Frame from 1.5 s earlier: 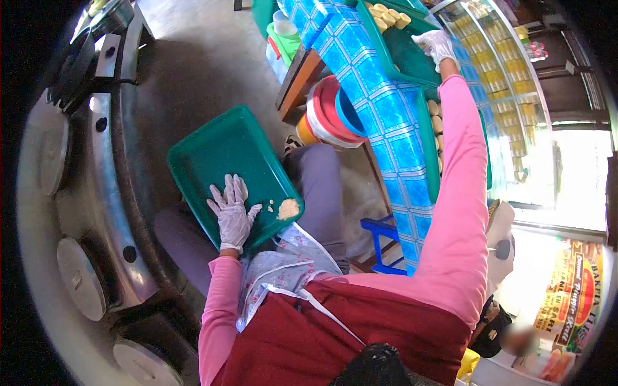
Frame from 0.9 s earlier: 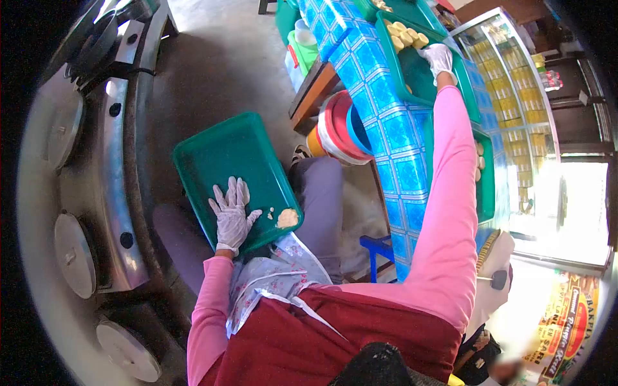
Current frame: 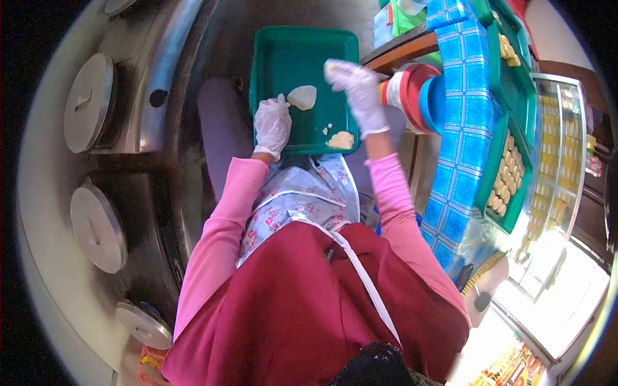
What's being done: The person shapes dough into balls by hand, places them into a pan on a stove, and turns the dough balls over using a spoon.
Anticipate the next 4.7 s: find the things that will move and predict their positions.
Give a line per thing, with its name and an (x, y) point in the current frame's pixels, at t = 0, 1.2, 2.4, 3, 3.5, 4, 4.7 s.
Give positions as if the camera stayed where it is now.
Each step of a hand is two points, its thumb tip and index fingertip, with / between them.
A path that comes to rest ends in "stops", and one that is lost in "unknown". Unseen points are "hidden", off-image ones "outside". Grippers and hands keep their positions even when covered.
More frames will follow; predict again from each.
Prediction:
small round dough piece: (302, 97) (300, 101) (303, 100) (309, 97) (308, 97) (323, 110) (323, 120)
yellow filling piece: (330, 69) (301, 97) (303, 92) (310, 97) hidden hidden hidden
left hand: (287, 103)/(282, 99) (295, 97)/(287, 95) (296, 101)/(298, 99) (304, 90)/(308, 89) (305, 88)/(307, 86) (321, 100)/(326, 99) (329, 107)/(334, 106)
right hand: (334, 72)/(333, 65) (303, 96)/(303, 93) (305, 93)/(305, 91) (327, 85)/(320, 87) (320, 92)/(320, 89) (346, 108)/(343, 99) (345, 117)/(336, 107)

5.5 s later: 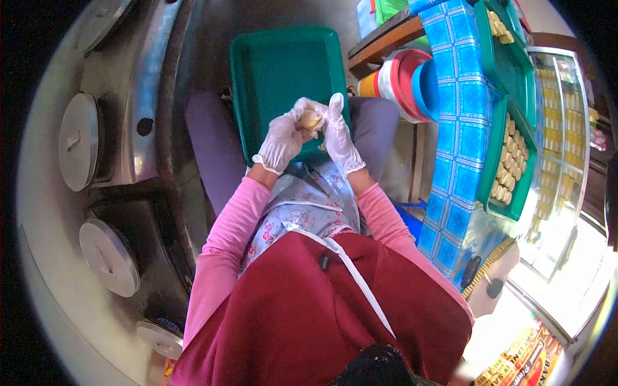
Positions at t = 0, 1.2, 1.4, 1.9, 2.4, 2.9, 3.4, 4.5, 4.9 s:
small round dough piece: (310, 120) (310, 129) (312, 128) (311, 125) (305, 113) (309, 106) (321, 117) (330, 109) (337, 112)
left hand: (304, 108)/(311, 108) (307, 115)/(312, 114) (305, 114)/(310, 111) (306, 114)/(314, 110) (290, 100)/(311, 95) (287, 98)/(307, 91) (304, 107)/(318, 96) (310, 97)/(331, 95) (324, 102)/(334, 99)
right hand: (337, 100)/(305, 102) (319, 124)/(316, 113) (319, 124)/(317, 116) (320, 123)/(317, 112) (314, 129)/(311, 107) (325, 114)/(341, 85) (310, 128)/(338, 92) (330, 126)/(351, 98) (331, 131)/(358, 102)

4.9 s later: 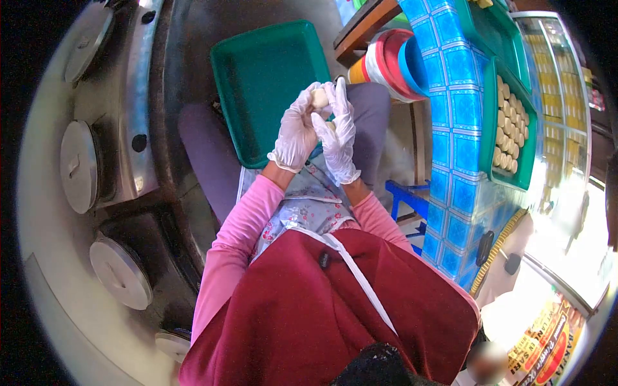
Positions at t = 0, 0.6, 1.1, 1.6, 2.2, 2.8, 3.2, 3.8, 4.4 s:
small round dough piece: (320, 98) (328, 97) (411, 123) (522, 150) (521, 145) hidden hidden hidden hidden
left hand: (304, 91)/(315, 86) (321, 93)/(328, 86) (340, 88)/(360, 90) (235, 98)/(258, 95) (248, 110)/(264, 104) (253, 108)/(265, 118) (255, 108)/(266, 112) (303, 96)/(308, 93) (263, 90)/(273, 95)
right hand: (314, 118)/(337, 84) (331, 110)/(344, 94) (415, 125)/(407, 111) (522, 150)/(526, 154) (528, 152)/(528, 154) (311, 124)/(314, 118) (295, 131)/(297, 129) (323, 89)/(318, 85) outside

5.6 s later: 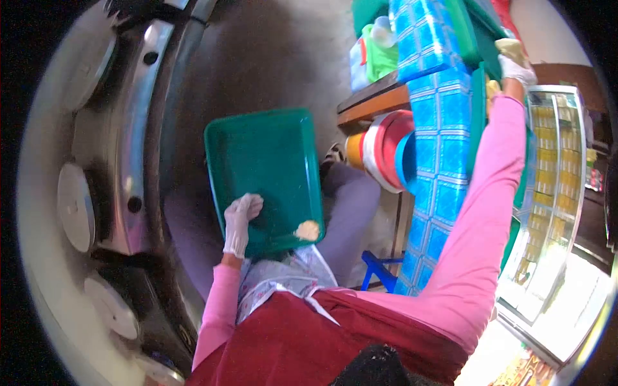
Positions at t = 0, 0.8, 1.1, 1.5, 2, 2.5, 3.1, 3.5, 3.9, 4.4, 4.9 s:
green plastic tray: (265, 180) (268, 181) (259, 181) (254, 170) (250, 184) (254, 194) (255, 192) (254, 171) (259, 161) (267, 122) (267, 122)
large lump of dough: (510, 50) (303, 222) (315, 209) (292, 234) (297, 205) (291, 217) (281, 238) stops
left hand: (247, 196)/(255, 198) (223, 178)/(215, 176) (231, 208)/(222, 200) (252, 212)/(247, 205) (264, 234)/(262, 226) (275, 237)/(270, 232) (275, 229)/(272, 226) (255, 238)/(240, 230) (264, 198)/(249, 183) (173, 282)/(173, 277) (113, 310)/(106, 310)
right hand: (524, 51)/(519, 42) (319, 193)/(302, 189) (336, 187)/(329, 175) (302, 222)/(301, 212) (300, 185)/(297, 177) (237, 194)/(230, 182) (323, 206)/(338, 198) (326, 186)/(326, 177) (324, 186)/(320, 178) (362, 164)/(364, 163) (213, 207)/(213, 191)

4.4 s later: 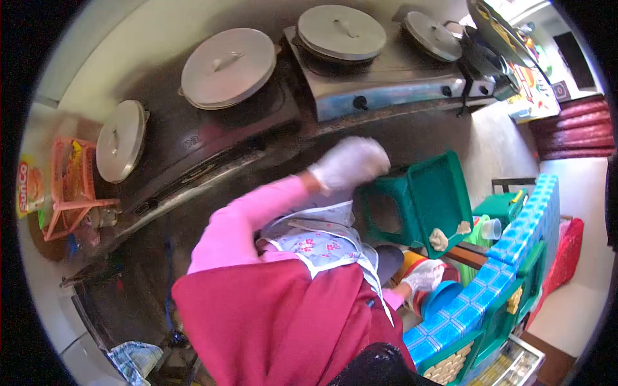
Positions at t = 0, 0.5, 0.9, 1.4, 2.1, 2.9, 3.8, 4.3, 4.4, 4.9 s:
round metal pan lid: (228, 67) (225, 66) (160, 74) (231, 45) (403, 32) (408, 34) stops
left hand: (380, 167)/(382, 167) (216, 64)/(212, 55) (153, 66)/(144, 72) (230, 38)/(218, 39) (414, 25)/(411, 18) (351, 148)/(351, 145) (221, 220)/(223, 225) (168, 243)/(174, 242) (138, 250)/(142, 253) (47, 223)/(50, 226)
right hand: (436, 266)/(435, 267) (435, 190)/(436, 185) (423, 200)/(422, 198) (421, 199)/(422, 196) (425, 234)/(421, 234) (428, 249)/(428, 244) (405, 154)/(403, 152) (433, 77)/(430, 76) (410, 58)/(404, 60) (139, 115)/(145, 113)

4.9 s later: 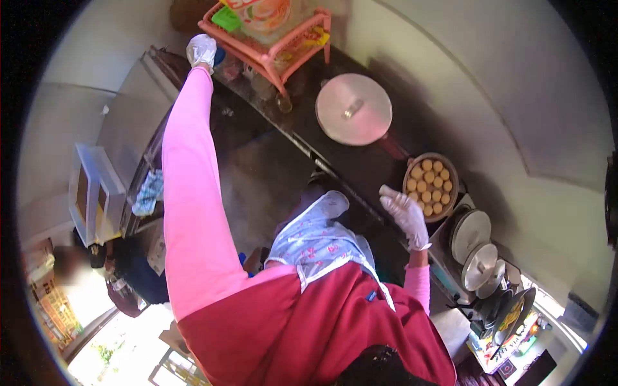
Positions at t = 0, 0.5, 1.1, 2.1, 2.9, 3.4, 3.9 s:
metal spoon with wooden handle: hidden hidden hidden hidden (418, 190) (447, 209) (446, 212)
left hand: (210, 39)/(208, 41) (212, 21)/(210, 18) (207, 24)/(208, 21) (207, 14)/(206, 16) (409, 211)/(410, 207) (435, 191)/(434, 182) (430, 186)/(429, 175)
right hand: (384, 200)/(384, 191) (392, 212)/(392, 215) (385, 190)/(385, 197) (393, 190)/(394, 194) (423, 213)/(420, 202) (449, 211)/(449, 209) (448, 216)/(445, 212)

